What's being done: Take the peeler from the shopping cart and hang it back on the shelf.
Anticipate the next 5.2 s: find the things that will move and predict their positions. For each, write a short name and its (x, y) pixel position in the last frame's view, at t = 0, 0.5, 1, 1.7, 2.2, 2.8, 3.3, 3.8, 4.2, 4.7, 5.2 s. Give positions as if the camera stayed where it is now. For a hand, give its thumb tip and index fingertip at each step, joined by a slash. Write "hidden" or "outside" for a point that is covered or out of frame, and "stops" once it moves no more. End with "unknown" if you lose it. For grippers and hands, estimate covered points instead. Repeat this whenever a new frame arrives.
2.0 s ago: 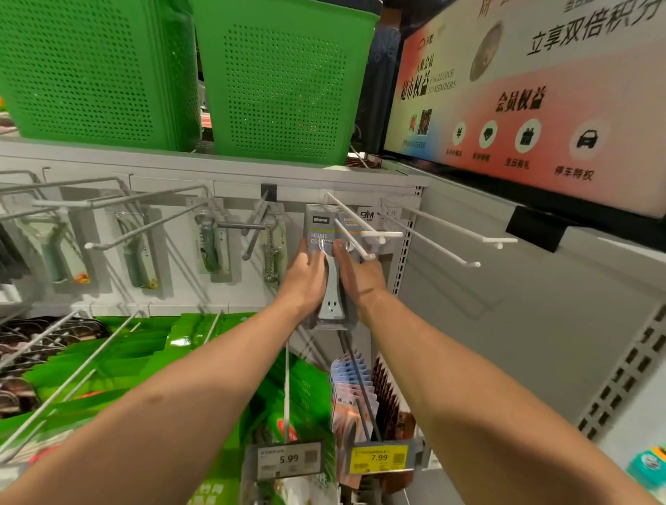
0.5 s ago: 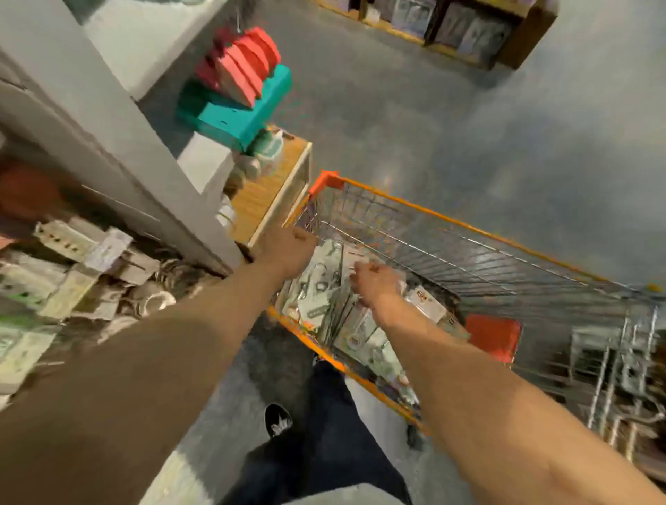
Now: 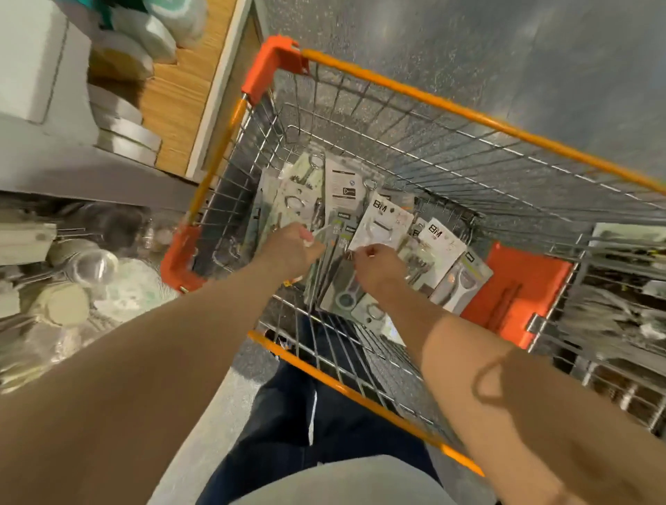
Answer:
white BM peeler packs: (364, 255) (366, 253) (368, 236) (360, 251) (374, 254) (409, 273) (385, 258) (395, 259) (385, 247) (277, 292) hidden
single BM peeler pack: hidden hidden hidden hidden hidden (461, 265) (430, 285) (432, 284) (443, 270) (410, 243) hidden
left hand: (324, 246)/(310, 242) (317, 250)/(305, 246) (357, 215)/(346, 219) (354, 229)/(356, 227) (382, 221)/(366, 229) (438, 259)/(417, 251) (402, 238)/(385, 238) (433, 238)/(390, 232) (422, 226)/(362, 212) (299, 265)/(266, 222) unknown
right hand: (363, 247)/(363, 256) (361, 253)/(364, 276) (359, 245)/(368, 255) (425, 276)/(419, 280) (443, 274)/(444, 271) (441, 277)/(433, 266) (440, 287)/(442, 285) (432, 280)/(433, 292) (430, 257)/(454, 257) (414, 249)/(457, 209) unknown

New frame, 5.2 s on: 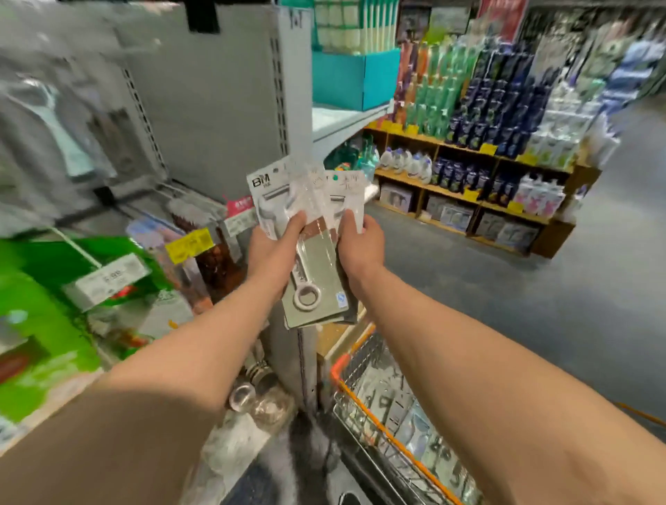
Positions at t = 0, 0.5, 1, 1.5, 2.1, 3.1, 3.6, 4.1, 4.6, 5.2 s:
white BM peeler packs: (299, 245) (174, 180) (168, 165) (175, 161) (169, 165) (177, 162) (171, 160) (189, 143) (185, 144) (180, 141)
single BM peeler pack: (343, 229) (220, 143) (205, 109) (208, 110) (199, 123) (211, 118) (205, 119) hidden hidden hidden
left hand: (301, 212)/(283, 221) (164, 135)/(141, 150) (158, 116)/(133, 135) (170, 116)/(138, 125) (161, 121)/(132, 126) (179, 121)/(149, 121) (177, 119)/(147, 119) (202, 117)/(171, 110) (178, 106)/(151, 115) (150, 109)/(116, 99)
right hand: (345, 207)/(343, 217) (225, 123)/(221, 127) (211, 97)/(207, 96) (210, 99)/(204, 97) (197, 97)/(205, 113) (206, 79)/(197, 94) (193, 79)/(194, 92) (190, 65)/(199, 98) (178, 63)/(200, 73) (178, 69)/(182, 97)

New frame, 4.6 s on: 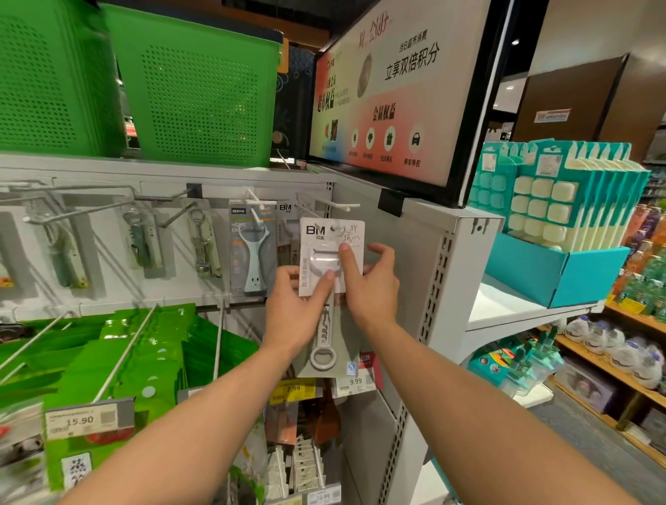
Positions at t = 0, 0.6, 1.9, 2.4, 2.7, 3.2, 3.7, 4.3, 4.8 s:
white BM peeler packs: (329, 295) (328, 286) (316, 269) (304, 247) (301, 243) (294, 243) stops
left hand: (331, 273)/(308, 273) (312, 265)/(294, 249) (297, 245)/(303, 238) (293, 231)/(291, 236) (284, 224)/(285, 230) (298, 244)/(308, 254) (376, 358)/(381, 378) outside outside
right hand: (345, 242)/(365, 245) (346, 242)/(342, 259) (313, 246)/(317, 241) (304, 234)/(303, 238) (303, 228)/(301, 234) (337, 257)/(333, 256) (392, 374)/(374, 398) outside outside

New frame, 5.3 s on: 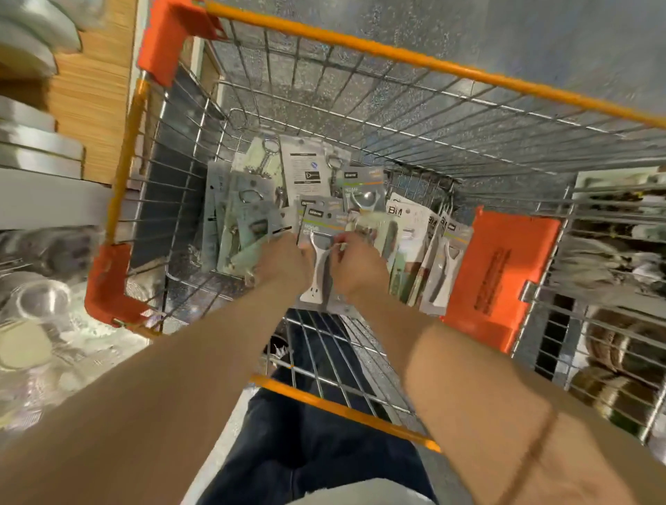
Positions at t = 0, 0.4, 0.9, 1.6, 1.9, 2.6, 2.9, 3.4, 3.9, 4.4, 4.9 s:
white peelers on grey cards: (319, 260) (324, 257) (333, 251) (296, 222) (273, 211) hidden hidden hidden hidden hidden hidden
single peeler on grey card: (363, 195) (363, 195) (365, 196) (353, 208) (336, 209) hidden hidden hidden hidden hidden hidden
left hand: (306, 239)/(297, 252) (305, 244)/(283, 242) (321, 234)/(309, 243) (269, 210)/(269, 211) (226, 198)/(239, 204) unknown
right hand: (336, 246)/(337, 246) (365, 233)/(370, 246) (372, 211)/(384, 203) (340, 210)/(366, 206) (326, 191)/(349, 195) unknown

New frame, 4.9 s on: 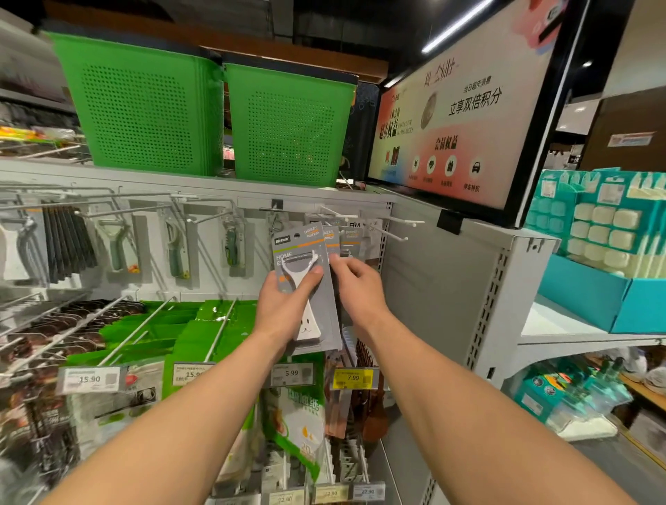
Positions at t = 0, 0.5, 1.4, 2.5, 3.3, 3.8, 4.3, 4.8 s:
white peelers on grey cards: (307, 289) (310, 288) (335, 274) (335, 277) (325, 263) (323, 262) (329, 264) hidden
single peeler on grey card: (333, 273) (350, 278) hidden hidden hidden hidden hidden hidden
left hand: (320, 272)/(304, 269) (328, 269)/(305, 268) (355, 270)/(332, 262) (319, 256)/(311, 256) (313, 244)/(310, 237) (308, 246)/(300, 234) (378, 327)/(376, 333) outside
right hand: (336, 256)/(324, 267) (363, 251)/(354, 262) (370, 237)/(359, 251) (346, 241)/(349, 250) (321, 230)/(337, 241) (326, 238)/(336, 248) (407, 325)/(401, 347) outside

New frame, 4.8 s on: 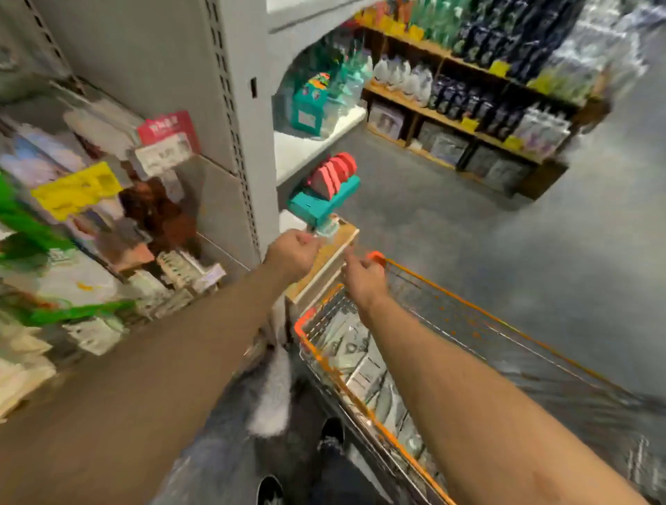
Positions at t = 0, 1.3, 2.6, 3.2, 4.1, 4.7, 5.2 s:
green bottle opener packs: hidden (368, 357) (392, 375) (410, 367) (378, 359) (363, 359) (371, 327)
white peeler on grey card: hidden hidden (389, 413) (389, 413) (383, 403) (384, 396) (394, 355)
left hand: (317, 245)/(314, 256) (357, 341)/(353, 347) (400, 365)/(393, 371) (433, 368)/(409, 355) (396, 345)/(383, 357) (384, 347)/(354, 347) (396, 309)/(363, 314)
right hand: (344, 247)/(342, 272) (380, 373)/(387, 375) (431, 403)/(444, 415) (428, 406)/(443, 409) (415, 383)/(404, 393) (382, 380)/(398, 392) (396, 345)/(405, 348)

